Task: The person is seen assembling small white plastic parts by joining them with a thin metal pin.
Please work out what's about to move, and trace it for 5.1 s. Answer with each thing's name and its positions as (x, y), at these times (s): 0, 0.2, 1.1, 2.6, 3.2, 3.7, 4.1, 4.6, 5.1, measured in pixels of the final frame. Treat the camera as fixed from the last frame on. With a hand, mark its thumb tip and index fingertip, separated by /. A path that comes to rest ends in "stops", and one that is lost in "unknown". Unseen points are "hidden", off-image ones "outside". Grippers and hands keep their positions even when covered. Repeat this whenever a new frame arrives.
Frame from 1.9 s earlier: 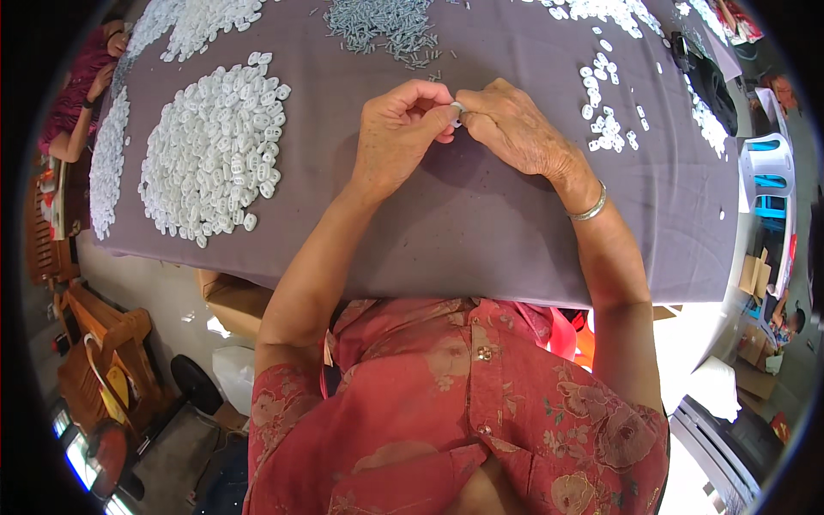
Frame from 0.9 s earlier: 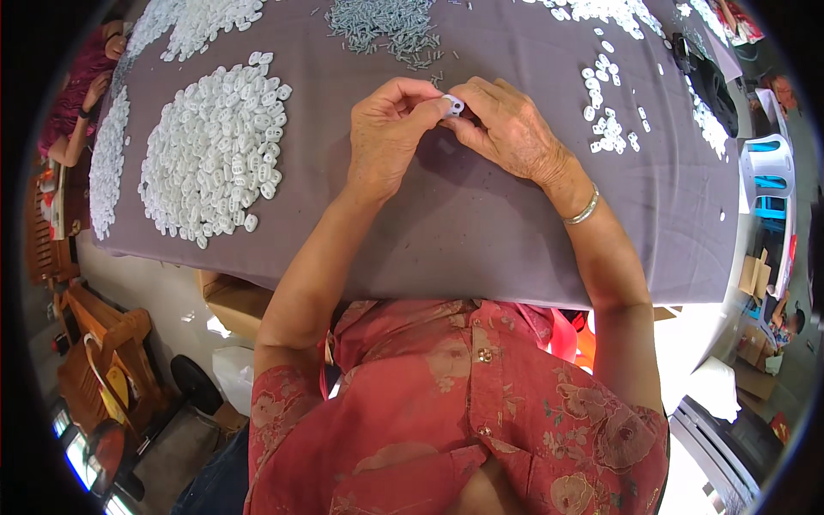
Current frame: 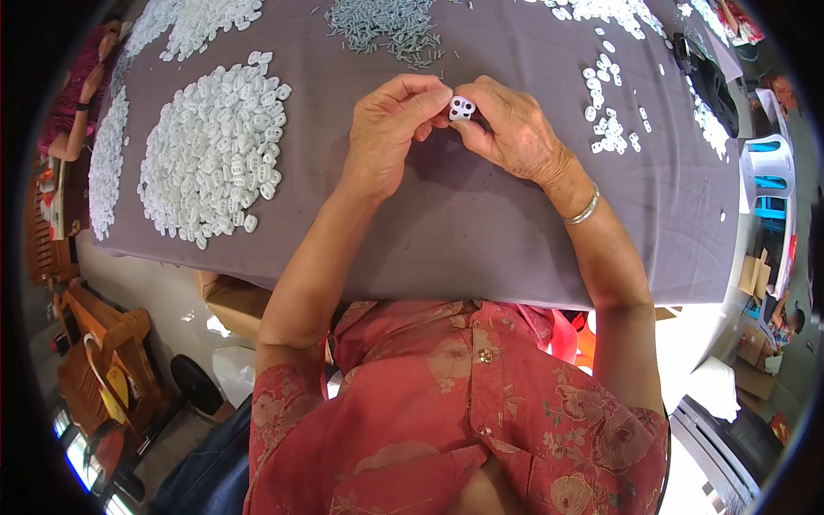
assembled white plastic buckle: (461, 108) (462, 108) (459, 116) (304, 122) hidden hidden hidden hidden hidden
left hand: (445, 97)/(445, 92) (448, 100)/(448, 93) (453, 110)/(447, 90) (297, 120)/(296, 113) (292, 111)/(293, 101) (423, 108)/(424, 100) (427, 113)/(427, 105) stops
right hand: (466, 118)/(460, 95) (464, 117)/(461, 93) (447, 129)/(470, 110) (450, 122)/(475, 123) (436, 147)/(447, 149) (567, 90)/(563, 93) (605, 121)/(608, 115) (577, 126)/(583, 123) (585, 151)/(590, 146)

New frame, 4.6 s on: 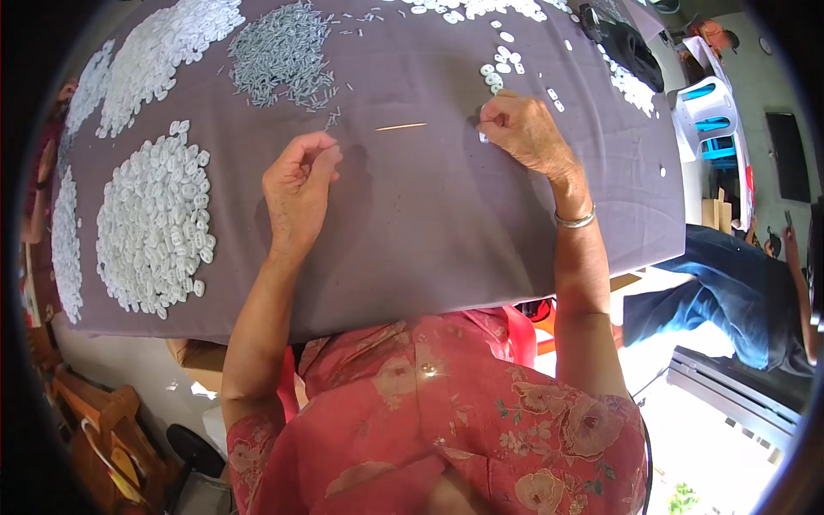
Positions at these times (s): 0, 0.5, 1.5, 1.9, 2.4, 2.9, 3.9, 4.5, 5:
thin wooden toothpick: (402, 126) (402, 126) hidden hidden hidden (454, 84) stops
small white two-hole plastic piece: (483, 136) (486, 153) (345, 132) (332, 140) (312, 133) (309, 136) (327, 139) stops
short grey pin: hidden hidden hidden hidden hidden hidden (346, 117) (345, 127) (339, 132)
left hand: (334, 151)/(336, 143) (333, 149)/(336, 143) (346, 145)/(342, 131) (344, 143)/(343, 131) (318, 132)/(321, 126) (317, 134)/(319, 126) (341, 139)/(333, 116) (343, 142)/(325, 111) (341, 141)/(310, 116)
right hand: (486, 124)/(492, 120) (496, 147)/(502, 141) (366, 118)/(362, 120) (358, 131)/(356, 134) (394, 122)/(401, 118) (458, 54)/(469, 54) (352, 108)/(349, 104) (347, 118)/(339, 108) (347, 121)/(334, 107)

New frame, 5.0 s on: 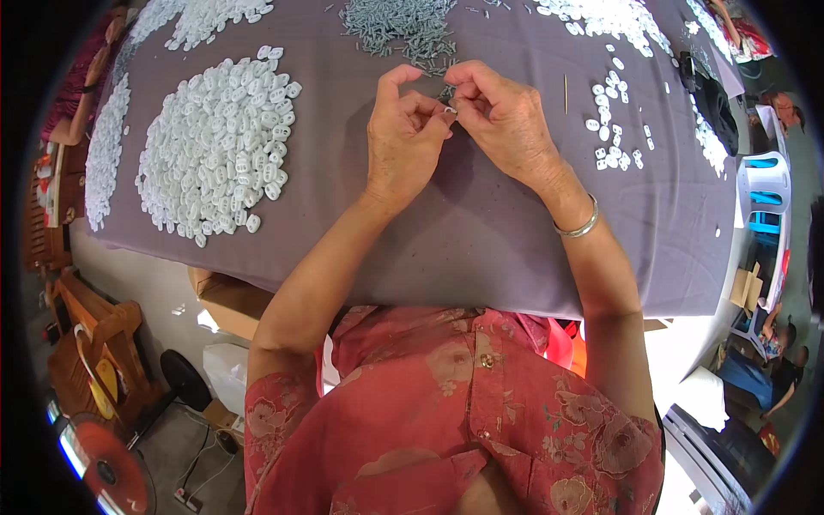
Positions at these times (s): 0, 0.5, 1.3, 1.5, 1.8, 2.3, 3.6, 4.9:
white oval plastic piece: (592, 125) (592, 125) (592, 125) (592, 125) (592, 125) (591, 124) (545, 116) (461, 94)
left hand: (448, 115)/(421, 80) (448, 114)/(421, 81) (442, 117)/(424, 87) (441, 116)/(425, 87) (439, 117)/(423, 88) (442, 116)/(427, 87) (451, 113)/(436, 85) (454, 119)/(442, 85)
right hand: (462, 97)/(454, 79) (461, 96)/(456, 84) (632, 114)/(625, 112) (621, 149)/(616, 146) (612, 150)/(609, 144) (592, 128)/(594, 119) (545, 117)/(550, 110) (473, 90)/(467, 89)

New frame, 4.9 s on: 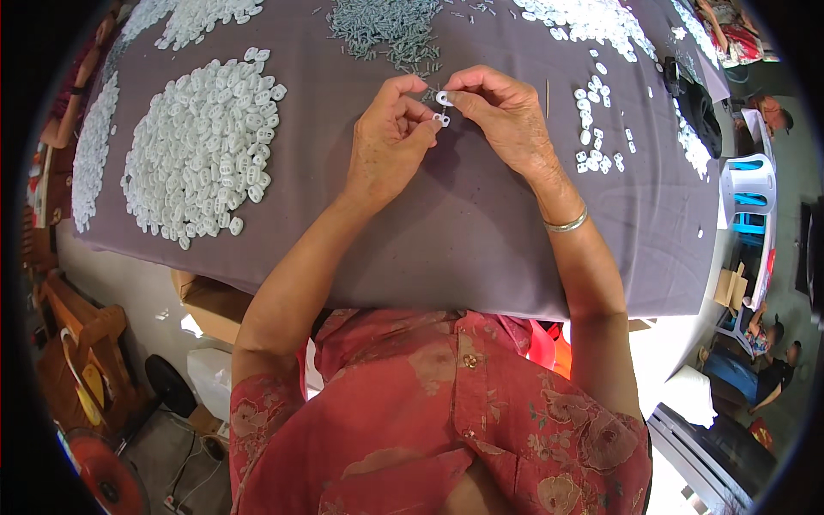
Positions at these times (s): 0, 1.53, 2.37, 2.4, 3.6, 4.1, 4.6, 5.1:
white oval plastic piece: (444, 98) (445, 100) (446, 101) (445, 101) (441, 109) (443, 109) (446, 112) (445, 117)
right hand: (457, 94)/(450, 93) (455, 95)/(450, 94) (455, 94)/(450, 94) (455, 94)/(450, 94) (450, 110)/(446, 104) (445, 127)/(443, 105) (448, 126)/(446, 105) (441, 133)/(442, 107)

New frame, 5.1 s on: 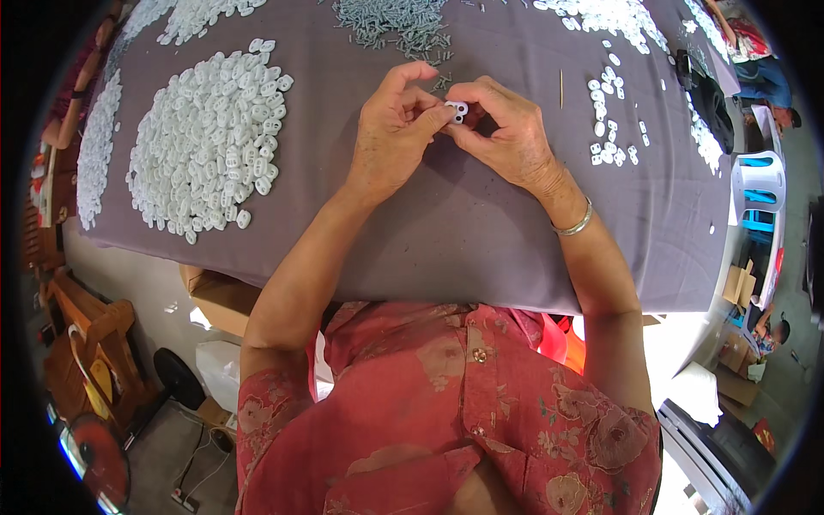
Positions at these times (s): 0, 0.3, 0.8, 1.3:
white oval plastic piece: (456, 107) (458, 113) (459, 122) (460, 137)
left hand: (451, 110)/(438, 77) (454, 112)/(439, 75) (456, 122)/(463, 88) (453, 129)/(465, 95)
right hand: (452, 123)/(453, 96) (452, 128)/(460, 102) (449, 138)/(474, 125) (450, 144)/(476, 140)

